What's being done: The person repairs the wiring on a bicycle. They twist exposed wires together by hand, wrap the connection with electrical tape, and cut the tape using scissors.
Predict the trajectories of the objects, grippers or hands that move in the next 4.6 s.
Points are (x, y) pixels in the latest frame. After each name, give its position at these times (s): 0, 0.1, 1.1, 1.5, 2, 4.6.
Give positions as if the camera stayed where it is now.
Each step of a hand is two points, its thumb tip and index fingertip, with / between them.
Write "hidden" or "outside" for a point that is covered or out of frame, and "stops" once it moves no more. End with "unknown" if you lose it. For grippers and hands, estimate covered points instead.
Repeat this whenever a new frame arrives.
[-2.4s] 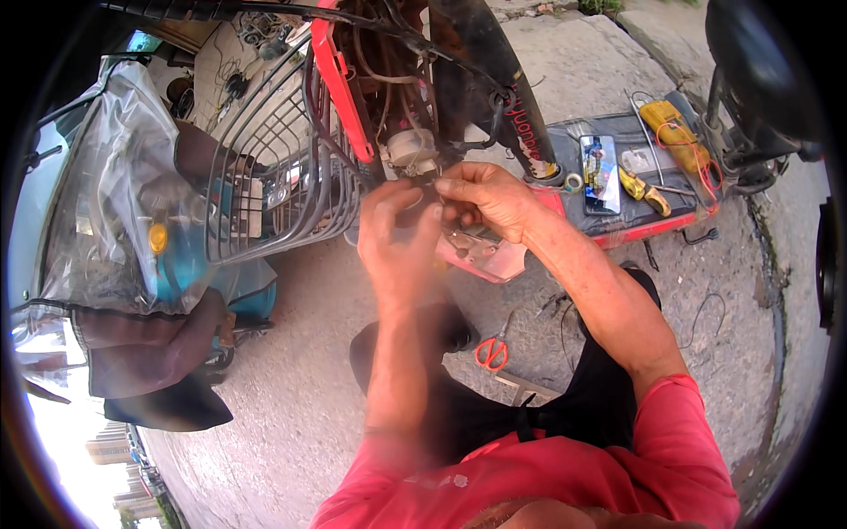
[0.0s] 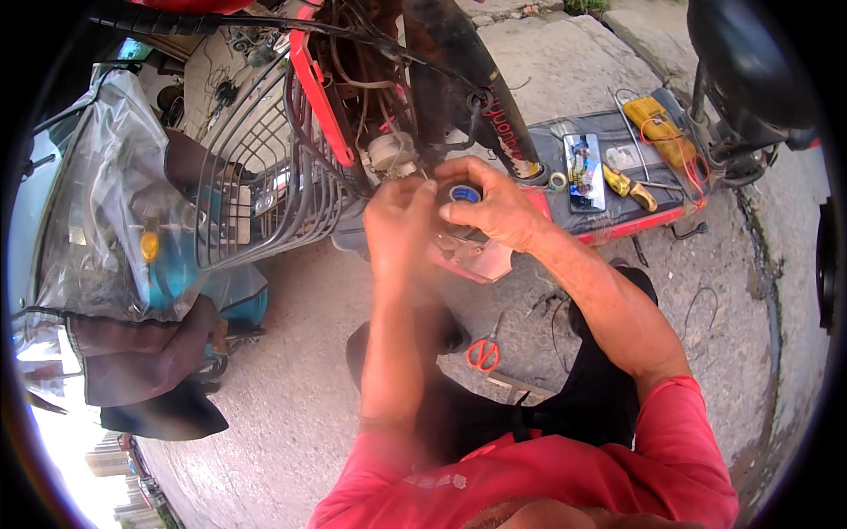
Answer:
thin bicycle electrical wires: (429, 181) (428, 182) (425, 180) (427, 180) (427, 181) (421, 211)
left hand: (424, 184)/(418, 185) (424, 184)/(418, 186) (423, 186)/(414, 187) (423, 187)/(417, 187) (424, 188)/(418, 190) (493, 367)/(492, 355)
right hand: (444, 211)/(437, 177) (444, 209)/(439, 174) (443, 204)/(440, 174) (442, 203)/(441, 173) (443, 204)/(443, 175) (455, 205)/(462, 187)

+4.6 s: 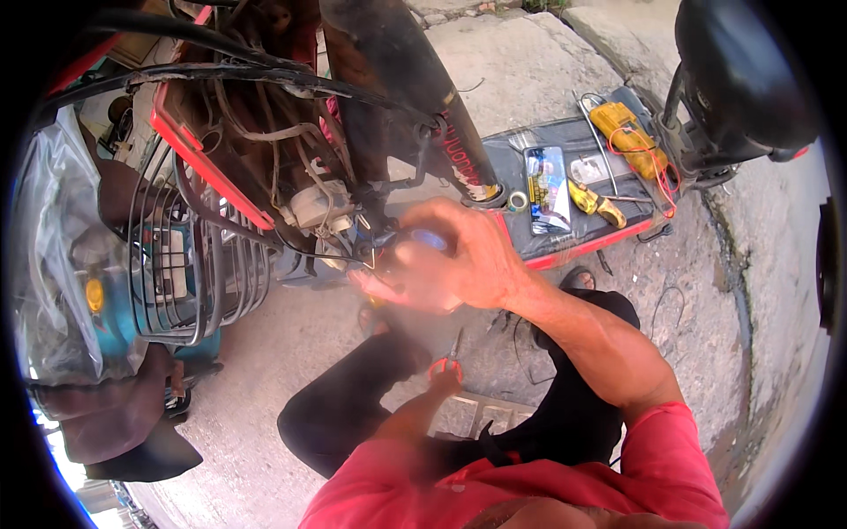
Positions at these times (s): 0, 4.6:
black electrical tape roll with blue core: (426, 241) (606, 167)
orange-handled scissors: (449, 362) (433, 322)
left hand: (457, 380)/(454, 368) (441, 352)/(426, 302)
right hand: (402, 254)/(410, 226) (596, 164)/(609, 152)

